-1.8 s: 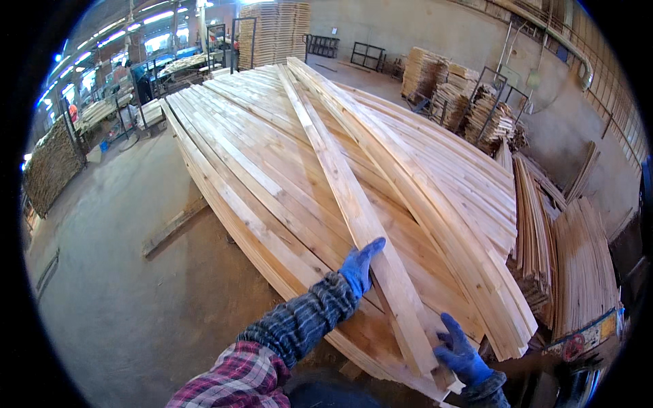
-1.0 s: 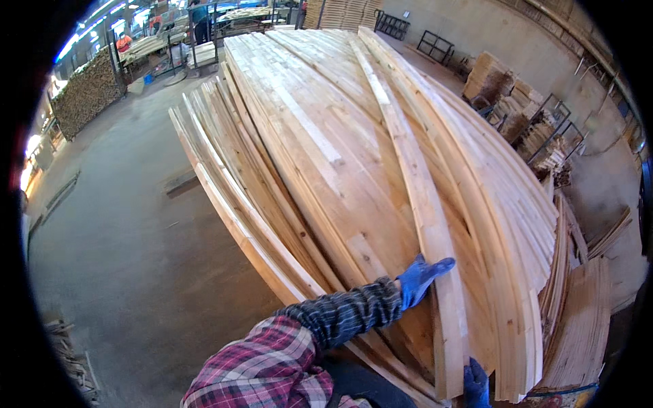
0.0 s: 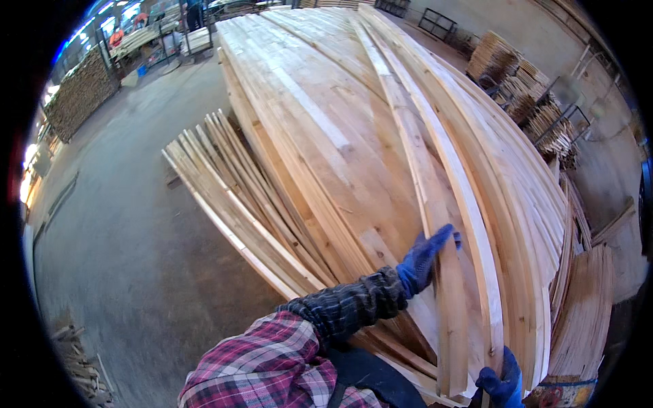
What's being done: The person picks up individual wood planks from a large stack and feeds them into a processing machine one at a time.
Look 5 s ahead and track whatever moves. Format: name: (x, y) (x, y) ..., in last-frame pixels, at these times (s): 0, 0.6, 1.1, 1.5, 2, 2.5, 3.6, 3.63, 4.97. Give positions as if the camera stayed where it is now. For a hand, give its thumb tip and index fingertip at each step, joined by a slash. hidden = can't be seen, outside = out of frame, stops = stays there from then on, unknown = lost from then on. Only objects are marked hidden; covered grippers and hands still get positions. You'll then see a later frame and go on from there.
small bunch of long wood planks: (434, 199) (436, 186) (439, 212) (440, 215) (451, 204) (474, 230) (459, 305) stops
bundle of pale wood planks: (240, 237) (240, 237) (240, 237) (240, 237) (240, 237) (240, 237) (264, 266) (265, 268) (258, 273)
left hand: (445, 229)/(451, 229) (444, 237)/(457, 245) (480, 250)/(474, 253) (482, 268)/(478, 272) (475, 259)/(480, 268) (486, 260)/(489, 255) (272, 279)/(293, 274) (272, 279)/(293, 275) (334, 347)/(350, 335)
right hand: (483, 374)/(495, 348) (467, 357)/(477, 312) (484, 406)/(502, 379) (527, 320)/(544, 301) (477, 399)/(503, 373) (488, 383)/(515, 358) (351, 312)/(351, 304) (352, 311)/(351, 305) (273, 309)/(288, 270)

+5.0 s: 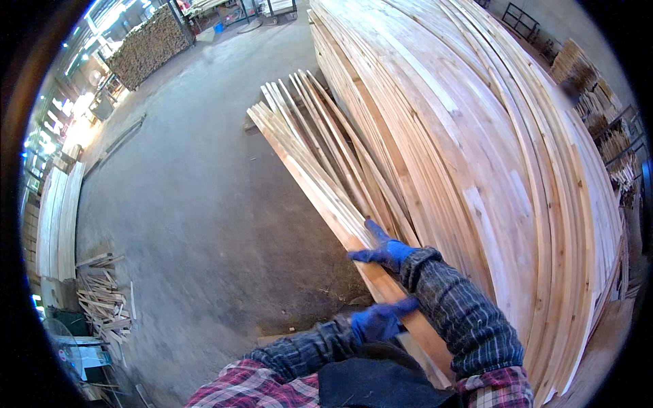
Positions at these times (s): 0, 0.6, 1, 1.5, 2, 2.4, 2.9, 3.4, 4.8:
bundle of pale wood planks: (342, 219) (393, 299) (437, 359) (427, 395) (451, 389) (440, 367) (438, 322) (423, 313) (440, 371)
left hand: (402, 307)/(416, 299) (335, 271)/(354, 232) (343, 271)/(366, 257) (335, 232)/(372, 213) (416, 367)/(447, 357) (386, 321)/(424, 302) (373, 263)/(418, 256) (402, 313)/(440, 303) (403, 252)/(385, 222)
right hand: (351, 257)/(369, 223) outside/(474, 384) outside/(482, 403) outside (440, 393)/(455, 378) (426, 406)/(451, 388) outside (429, 401)/(457, 382) (423, 389)/(452, 363)

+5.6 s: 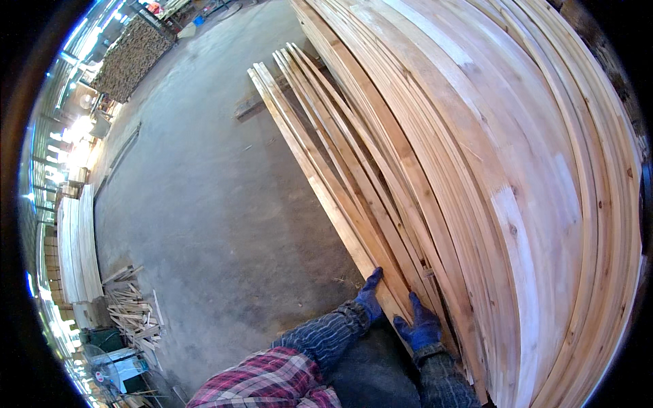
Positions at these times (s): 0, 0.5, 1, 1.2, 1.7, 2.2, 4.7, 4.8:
bundle of pale wood planks: (342, 214) (344, 235) (340, 278) (345, 274) (332, 266) (324, 274) (452, 395) (456, 402)
left hand: (378, 270)/(390, 274) (356, 260)/(374, 262) (333, 256)/(351, 253) (358, 259)/(355, 253) (344, 262)/(379, 263) (403, 378)/(424, 359) (355, 267)/(407, 247) (367, 280)/(419, 265)
right hand: (395, 320)/(415, 296) (405, 320)/(418, 309) (425, 331)/(428, 318) (419, 336)/(419, 327) (414, 331)/(408, 320) (372, 350)/(395, 292) outside outside

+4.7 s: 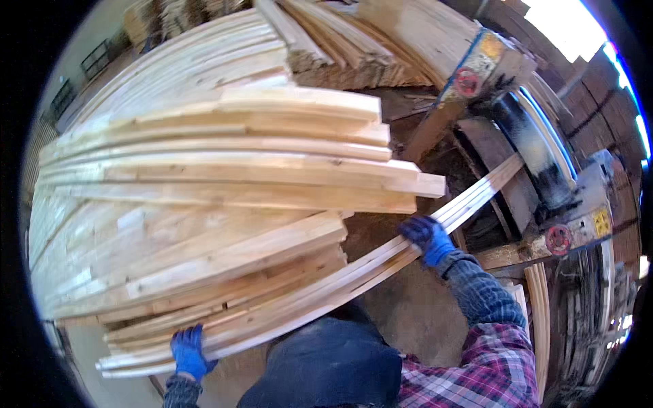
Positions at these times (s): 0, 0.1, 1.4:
bundle of pale wood planks: (326, 293) (325, 294) (269, 326)
left hand: (210, 372)/(191, 339) (219, 365)/(201, 332) (287, 327)/(274, 301)
right hand: (403, 257)/(386, 239) (416, 248)/(402, 224) (287, 287)/(265, 283)

